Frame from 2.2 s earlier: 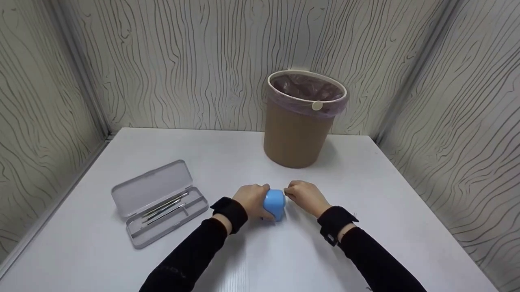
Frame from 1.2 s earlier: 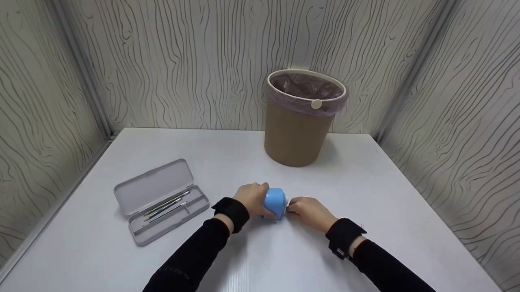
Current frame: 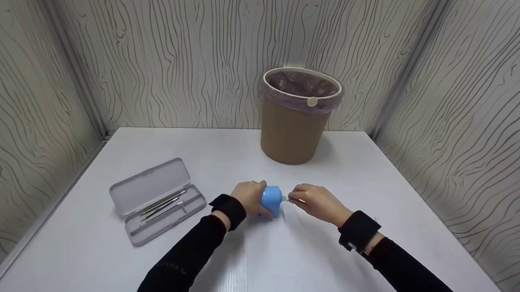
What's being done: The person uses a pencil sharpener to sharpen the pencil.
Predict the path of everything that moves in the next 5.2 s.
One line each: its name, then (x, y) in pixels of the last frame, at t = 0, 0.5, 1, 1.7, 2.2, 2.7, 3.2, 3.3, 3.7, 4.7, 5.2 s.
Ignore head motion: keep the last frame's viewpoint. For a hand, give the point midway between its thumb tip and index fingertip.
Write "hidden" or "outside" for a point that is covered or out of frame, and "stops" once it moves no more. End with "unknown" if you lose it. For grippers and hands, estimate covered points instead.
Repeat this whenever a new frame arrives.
right hand: (297, 207) (295, 195) (290, 190) (291, 206) (290, 213) (293, 221) (296, 218) (296, 217) (297, 214) (291, 190) (289, 198)

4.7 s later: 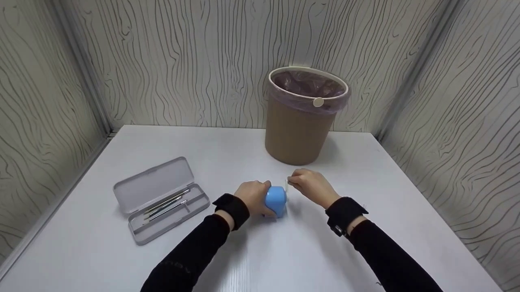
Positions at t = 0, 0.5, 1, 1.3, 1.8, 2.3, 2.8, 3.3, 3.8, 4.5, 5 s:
right hand: (295, 191) (293, 199) (295, 212) (295, 217) (297, 222) (299, 221) (301, 215) (300, 195) (295, 189) (294, 202) (294, 216)

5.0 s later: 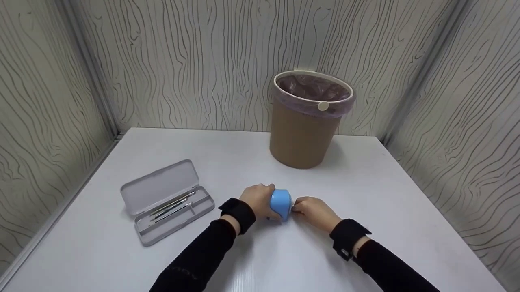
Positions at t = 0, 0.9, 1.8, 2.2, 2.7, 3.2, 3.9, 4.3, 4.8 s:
right hand: (299, 219) (304, 225) (305, 198) (300, 192) (299, 193) (300, 211) (300, 223) (303, 226) (306, 213)

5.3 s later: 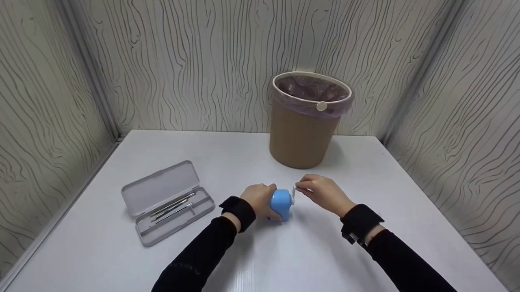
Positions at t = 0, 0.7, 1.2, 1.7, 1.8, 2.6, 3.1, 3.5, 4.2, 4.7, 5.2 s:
right hand: (304, 197) (301, 193) (301, 208) (300, 220) (301, 221) (305, 218) (305, 204) (303, 195) (299, 204) (300, 217) (301, 223)

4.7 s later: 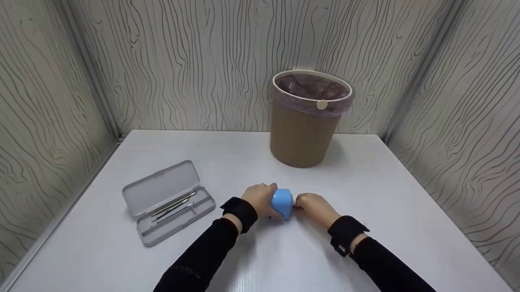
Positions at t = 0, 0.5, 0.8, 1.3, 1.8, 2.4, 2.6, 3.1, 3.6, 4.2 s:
right hand: (302, 216) (302, 222) (304, 226) (306, 220) (308, 212) (305, 195) (303, 192) (300, 199) (302, 212) (302, 223)

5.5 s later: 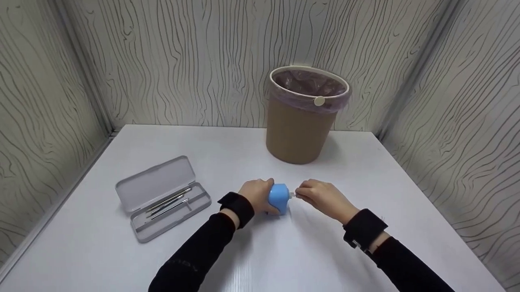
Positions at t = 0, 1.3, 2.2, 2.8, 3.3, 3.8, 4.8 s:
right hand: (304, 203) (295, 194) (299, 218) (302, 219) (304, 203) (300, 189) (296, 190)

